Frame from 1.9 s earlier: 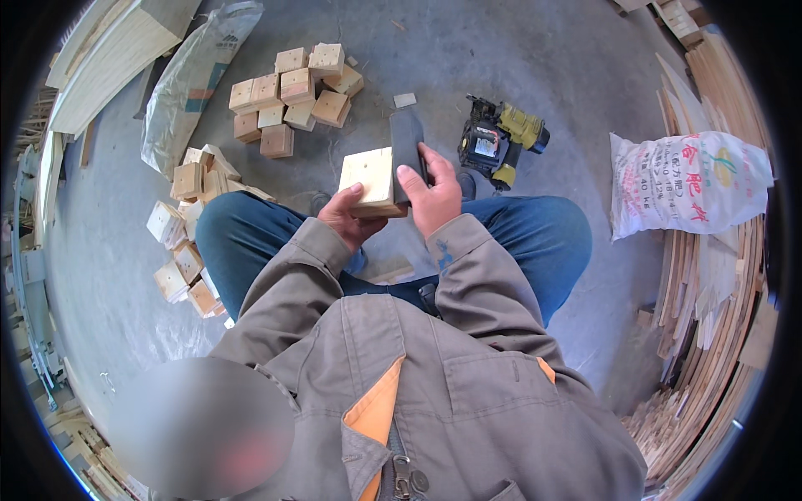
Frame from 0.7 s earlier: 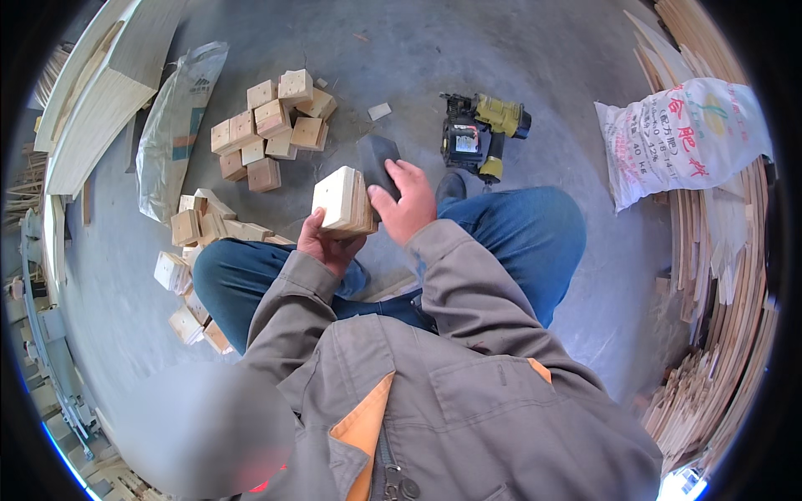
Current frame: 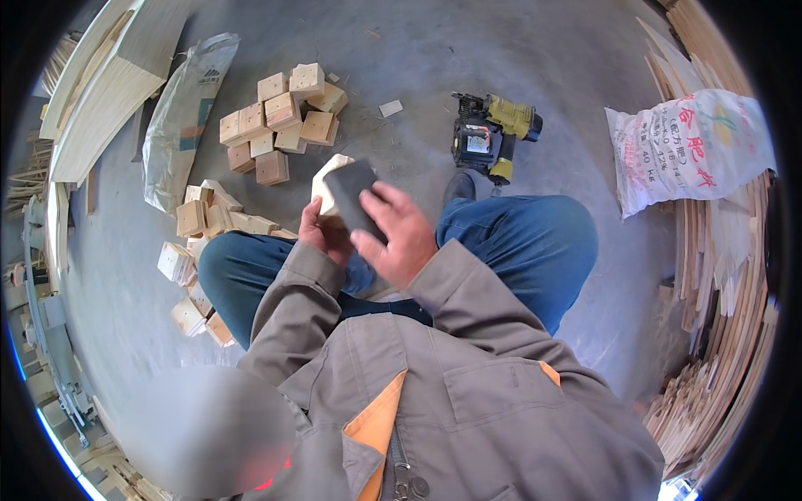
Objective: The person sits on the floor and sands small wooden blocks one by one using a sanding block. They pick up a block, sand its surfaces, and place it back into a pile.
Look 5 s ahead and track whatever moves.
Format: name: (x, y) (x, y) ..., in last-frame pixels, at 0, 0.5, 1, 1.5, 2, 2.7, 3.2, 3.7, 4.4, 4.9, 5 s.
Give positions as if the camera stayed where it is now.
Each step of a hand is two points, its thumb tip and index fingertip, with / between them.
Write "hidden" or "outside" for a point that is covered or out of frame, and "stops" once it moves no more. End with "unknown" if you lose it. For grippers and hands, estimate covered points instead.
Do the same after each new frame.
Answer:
layered wooden block: (328, 189) (334, 190) (352, 194) (344, 193) (335, 195) (327, 199) (329, 197) (333, 195) (322, 193) (361, 210) (340, 197)
dark gray sanding block: (357, 200) (366, 189) (419, 168) (400, 167) (384, 179) (370, 195) (368, 198) (389, 196) (372, 209) (406, 178) (384, 199)
left hand: (319, 198)/(343, 191) (315, 197)/(343, 187) (314, 197)/(347, 189) (321, 204)/(341, 189) (302, 199)/(326, 181) (318, 198)/(330, 193) (322, 197)/(336, 193) (313, 194)/(334, 188) (309, 195)/(325, 190) (343, 210)/(363, 198) (325, 199)/(343, 194)
right hand: (364, 232)/(372, 192) (368, 224)/(377, 184) (408, 179)/(426, 158) (400, 177)/(412, 159) (394, 184)/(392, 168) (372, 213)/(381, 184) (370, 220)/(378, 185) (383, 215)/(394, 183) (374, 231)/(381, 197) (398, 197)/(410, 169) (386, 224)/(395, 189)

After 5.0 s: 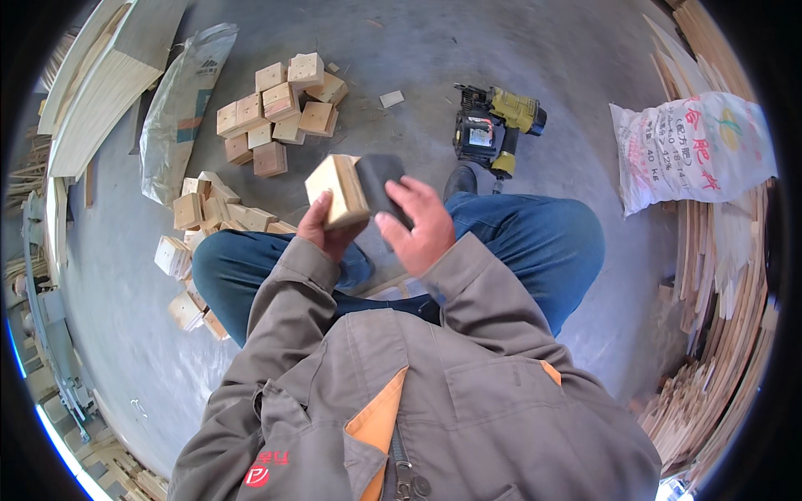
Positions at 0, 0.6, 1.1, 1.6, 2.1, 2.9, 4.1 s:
layered wooden block: (338, 190) (375, 223) (340, 195) (342, 192) (357, 197) (335, 190) (320, 186)
dark gray sanding block: (383, 194) (431, 156) (386, 184) (381, 183) (398, 174) (378, 193) (382, 201)
left hand: (323, 193)/(342, 187) (355, 223)/(374, 198) (306, 191)/(326, 179) (316, 191)/(338, 187) (329, 199)/(347, 192) (315, 193)/(335, 188) (291, 193)/(315, 182)
right hand: (385, 219)/(395, 184) (424, 165)/(439, 148) (391, 188)/(390, 169) (385, 194)/(392, 170) (393, 186)/(404, 164) (382, 214)/(391, 183) (389, 215)/(394, 187)

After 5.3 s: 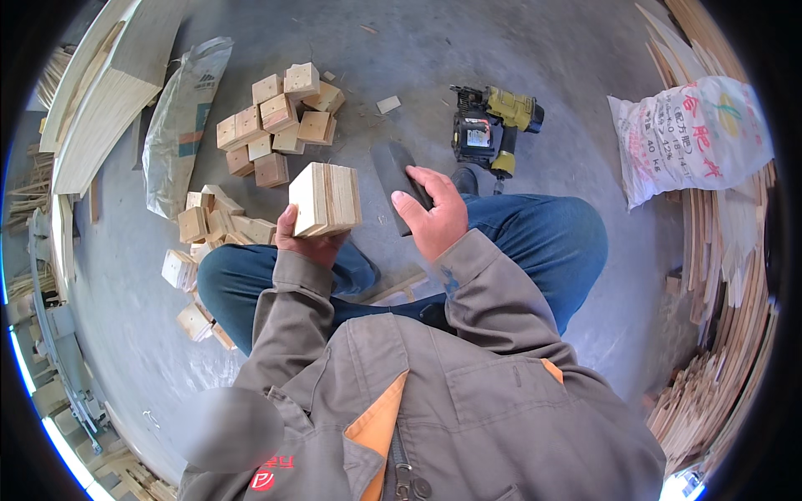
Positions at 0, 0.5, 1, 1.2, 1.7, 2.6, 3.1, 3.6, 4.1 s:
layered wooden block: (325, 199) (319, 199) (350, 208) (317, 197) (334, 204) (345, 215) (342, 225) (340, 215) (326, 212)
dark gray sanding block: (400, 184) (366, 212) (387, 180) (351, 214) (370, 200) (407, 167) (414, 181) (394, 185) (397, 186)
left hand: (291, 207)/(317, 186) (294, 205)/(317, 191) (323, 207)/(345, 197) (300, 203)/(322, 195) (311, 205)/(334, 195) (308, 215)/(340, 193) (300, 213)/(340, 192) (297, 212)/(335, 193) (303, 195)/(335, 186)
right hand: (399, 200)/(410, 172) (371, 235)/(377, 199) (384, 204)/(395, 172) (359, 245)/(361, 206) (374, 232)/(379, 194) (406, 181)/(416, 157) (410, 189)/(420, 165) (405, 201)/(407, 171) (403, 198)/(403, 172)

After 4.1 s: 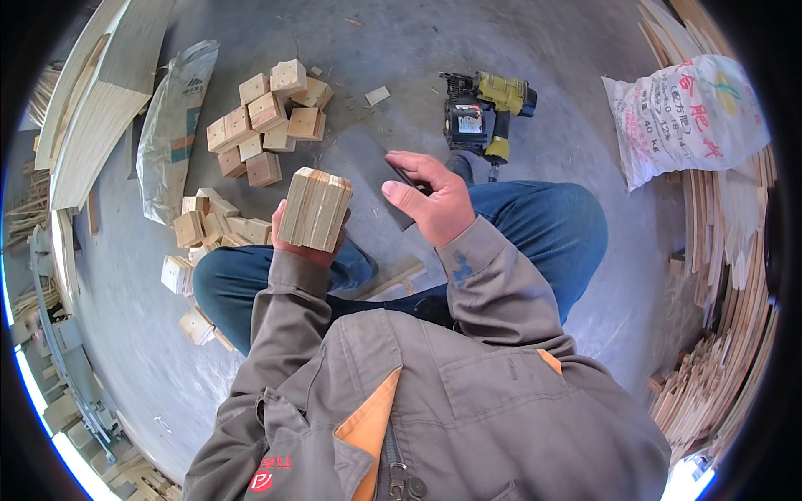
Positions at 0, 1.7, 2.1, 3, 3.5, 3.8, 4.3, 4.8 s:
layered wooden block: (315, 209) (332, 224) (336, 217) (329, 209) (330, 213) (358, 222) (224, 221) (208, 322)
dark gray sanding block: (382, 179) (364, 196) (371, 197) (375, 198) (377, 202) (389, 201) (399, 170) (412, 178)
left hand: (290, 194)/(322, 182) (298, 207)/(331, 195) (300, 203)/(329, 192) (295, 202)/(319, 191) (298, 203)/(322, 191) (321, 209)/(345, 197) (174, 245)/(203, 201) (198, 335)/(203, 326)
right hand: (389, 190)/(388, 164) (375, 201)/(373, 184) (383, 202)/(379, 188) (387, 202)/(381, 183) (388, 204)/(382, 185) (384, 189)/(383, 174) (406, 165)/(405, 153) (418, 171)/(419, 160)

